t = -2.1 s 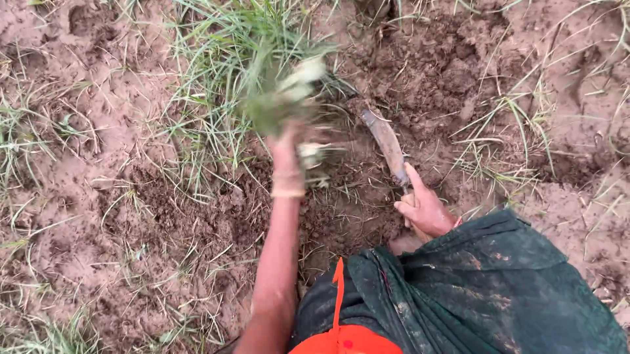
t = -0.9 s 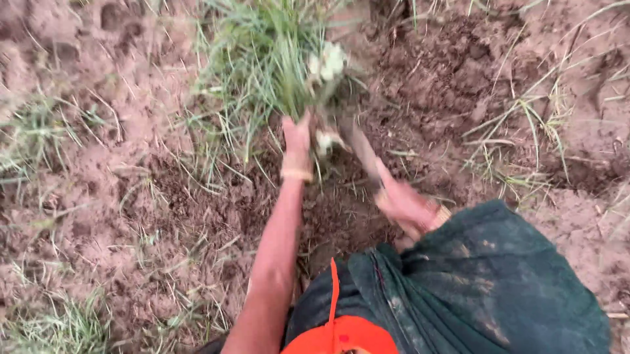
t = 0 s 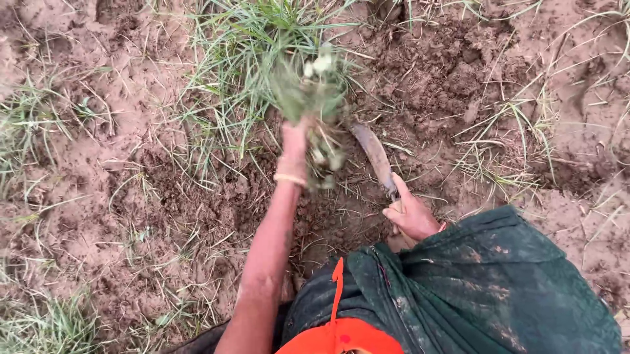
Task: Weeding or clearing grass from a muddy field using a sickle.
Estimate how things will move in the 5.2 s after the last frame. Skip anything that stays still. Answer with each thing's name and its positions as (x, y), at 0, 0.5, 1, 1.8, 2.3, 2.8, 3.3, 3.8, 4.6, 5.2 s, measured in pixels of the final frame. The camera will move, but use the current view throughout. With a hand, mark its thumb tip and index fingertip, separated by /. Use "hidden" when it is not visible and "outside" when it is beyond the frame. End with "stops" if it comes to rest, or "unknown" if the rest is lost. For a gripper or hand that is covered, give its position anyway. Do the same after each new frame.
curved sickle with wooden handle: (382, 167) (403, 144) (383, 113) (417, 140) (424, 136) (420, 130) (432, 110) (338, 122) (328, 128) (327, 129)
bunch of grass and broad-leaved weeds: (305, 90) (375, 103) (354, 51) (354, 124) (250, 151) hidden hidden hidden hidden hidden
small tuft of muddy grass: hidden hidden hidden hidden hidden hidden (234, 134) (254, 133) (271, 133) (271, 122)
left hand: (318, 126)/(320, 125) (349, 120)/(338, 103) (341, 75)/(327, 63) (330, 149)/(327, 130) (207, 152)/(220, 134) unknown
right hand: (385, 213)/(395, 175) (397, 176)/(416, 138) (389, 160)/(402, 118) (410, 187)/(435, 147) (415, 181)/(440, 143) (412, 180)/(436, 140) (451, 164)/(458, 109) (372, 156)/(355, 107) (359, 164)/(340, 116) (357, 165)/(340, 118)

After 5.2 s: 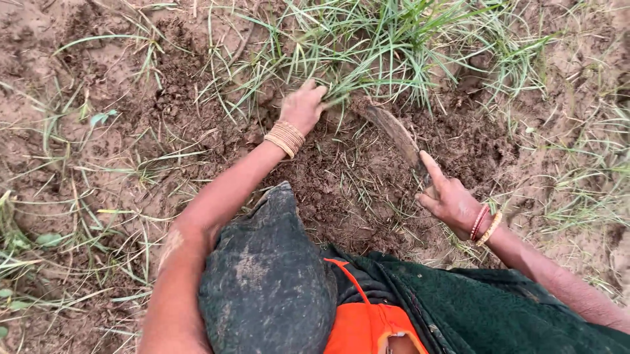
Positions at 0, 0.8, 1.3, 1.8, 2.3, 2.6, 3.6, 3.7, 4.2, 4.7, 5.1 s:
curved sickle with wooden handle: (409, 150) (409, 150) (400, 152) (403, 151) (391, 149) (385, 150) (376, 146) (375, 146) (376, 146) (381, 151) (403, 117)
small tuft of muddy grass: (327, 96) (264, 54) (292, 57) (282, 61) (253, 53) (267, 61) (272, 65) (267, 65) (165, 107) hidden hidden
left hand: (323, 101)/(317, 99) (268, 69)/(264, 56) (285, 65)/(283, 62) (270, 68)/(271, 66) (242, 71)/(242, 59) (255, 74)/(251, 75) (254, 74)/(255, 71) (252, 69)/(254, 68) (127, 120)/(127, 108) outside (210, 106)/(213, 101)
right hand: (420, 197)/(428, 149) (417, 199)/(425, 151) (411, 200)/(418, 151) (413, 199)/(420, 152) (405, 198)/(409, 150) (401, 200)/(403, 153) (394, 194)/(396, 146) (395, 193)/(396, 145) (393, 192)/(394, 145) (398, 193)/(396, 144) (418, 166)/(424, 122)

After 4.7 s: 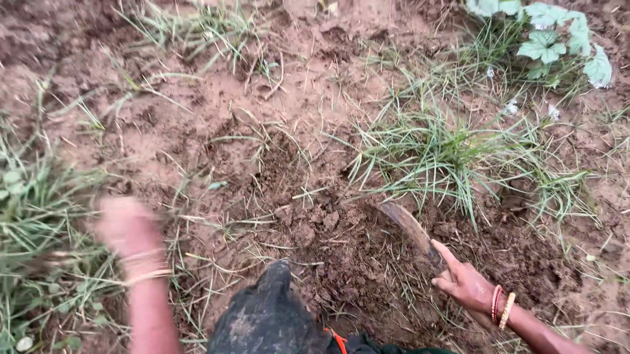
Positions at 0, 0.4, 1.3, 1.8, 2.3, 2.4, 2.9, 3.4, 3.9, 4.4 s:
curved sickle with wooden handle: (420, 239) (441, 213) (493, 204) (488, 197) (476, 200) (474, 202) (472, 217) (520, 197) (428, 187) (415, 176)
left hand: (132, 203)/(127, 214) (288, 183)/(291, 179) (367, 220)/(395, 186) (362, 215)/(387, 183) (366, 209)/(389, 184) (364, 206)/(386, 184) (374, 198)/(382, 180) (389, 179)/(393, 173) (421, 92)/(440, 98) (420, 96)/(435, 106)
right hand: (436, 281)/(435, 235) (456, 260)/(462, 221) (491, 246)/(508, 218) (485, 239)/(504, 212) (473, 245)/(492, 218) (470, 244)/(490, 220) (467, 253)/(491, 231) (485, 240)/(523, 220) (412, 235)/(443, 207) (394, 225)/(427, 196)

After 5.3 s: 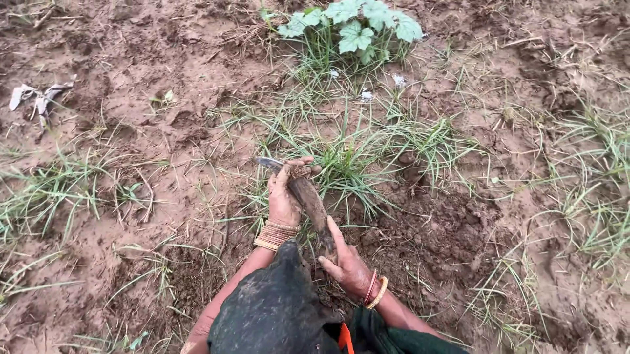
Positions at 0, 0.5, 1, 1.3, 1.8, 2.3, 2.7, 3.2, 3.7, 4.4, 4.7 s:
curved sickle with wooden handle: (313, 206) (313, 212) (314, 199) (370, 164) (374, 193) (378, 248) (364, 247) (379, 249) (376, 251) (368, 267) (375, 241)
bunch of long green grass: (276, 177) (276, 177) (276, 177) (276, 177) (276, 177) (276, 177) (327, 211) (292, 208) (314, 217) (296, 197) (313, 204)
left hand: (285, 165)/(300, 165) (291, 182)/(308, 183) (307, 200)/(322, 195) (265, 186)/(263, 187) (298, 224)/(310, 219) (312, 225)/(308, 220) (313, 220)/(311, 222) (262, 214)/(265, 213) (306, 233)/(302, 229) (283, 215)/(282, 212) (304, 231)/(304, 228)
right hand: (320, 260)/(332, 215) (321, 260)/(331, 213) (322, 251)/(336, 205) (353, 220)/(383, 185) (370, 245)/(389, 209) (384, 297)/(398, 256) (372, 298)/(384, 258) (392, 297)/(398, 254) (390, 302)/(394, 259) (382, 308)/(386, 267) (382, 285)/(391, 244)

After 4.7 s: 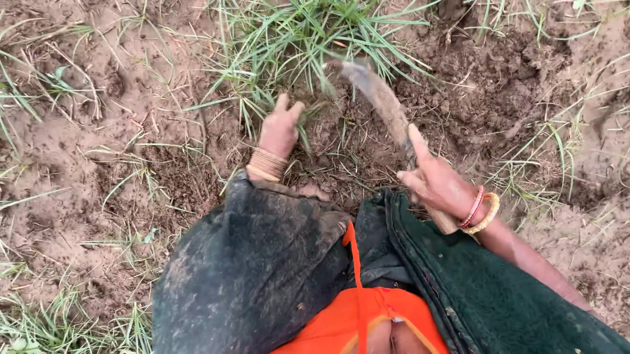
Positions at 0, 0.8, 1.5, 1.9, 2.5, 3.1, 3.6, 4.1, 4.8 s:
curved sickle with wooden handle: (396, 122) (361, 121) (338, 119) (354, 139) (349, 134) (314, 118) (334, 124) (316, 128) (295, 125)
bunch of long green grass: (298, 120) (250, 104) (257, 86) (266, 112) (206, 99) (240, 73) (222, 102) (245, 92) (254, 103)
left hand: (301, 110)/(301, 107) (263, 98)/(268, 95) (293, 102)/(273, 103) (275, 115)/(279, 107) (220, 108)/(221, 107) (257, 82)/(252, 78) (230, 117)/(226, 105) (239, 110)/(229, 91) (232, 108)/(229, 97)
right hand: (401, 177)/(416, 124) (375, 174)/(383, 126) (353, 169)/(362, 123) (371, 189)/(374, 139) (360, 184)/(370, 137) (332, 164)/(335, 120) (342, 171)/(354, 122) (329, 177)/(335, 135) (307, 170)/(310, 129)

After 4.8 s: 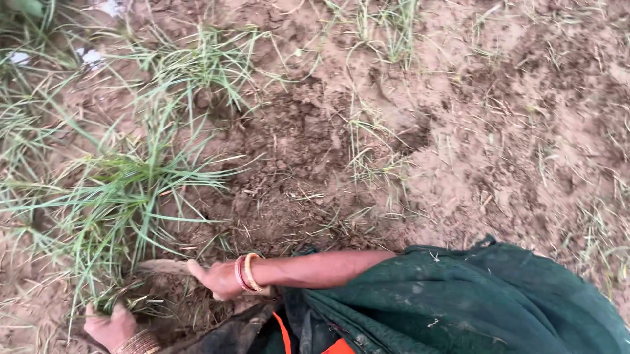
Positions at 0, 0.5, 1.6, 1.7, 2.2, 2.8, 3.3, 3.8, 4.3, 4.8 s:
curved sickle with wooden handle: (177, 267) (191, 220) (224, 189) (219, 190) (232, 204) (226, 195) (201, 194) (217, 201) (207, 217) (194, 226)
bunch of long green grass: (110, 293) (96, 324) (151, 193) (149, 186) (156, 190) (137, 189) (129, 189) (46, 297) (116, 236) (98, 232)
left hand: (120, 298)/(110, 293) (77, 316)/(69, 314) (168, 196)/(150, 192) (170, 187)/(149, 188) (171, 202)/(161, 197) (153, 203)/(136, 186) (144, 199)/(121, 193) (62, 291)/(59, 291) (136, 240)/(127, 245) (114, 243)/(105, 236)
right hand: (218, 291)/(194, 258) (234, 261)/(217, 226) (251, 225)/(246, 184) (249, 228)/(243, 187) (265, 230)/(248, 188) (250, 230)/(242, 187) (237, 220)/(231, 198) (247, 231)/(234, 189) (237, 246)/(217, 205) (228, 252)/(209, 217)

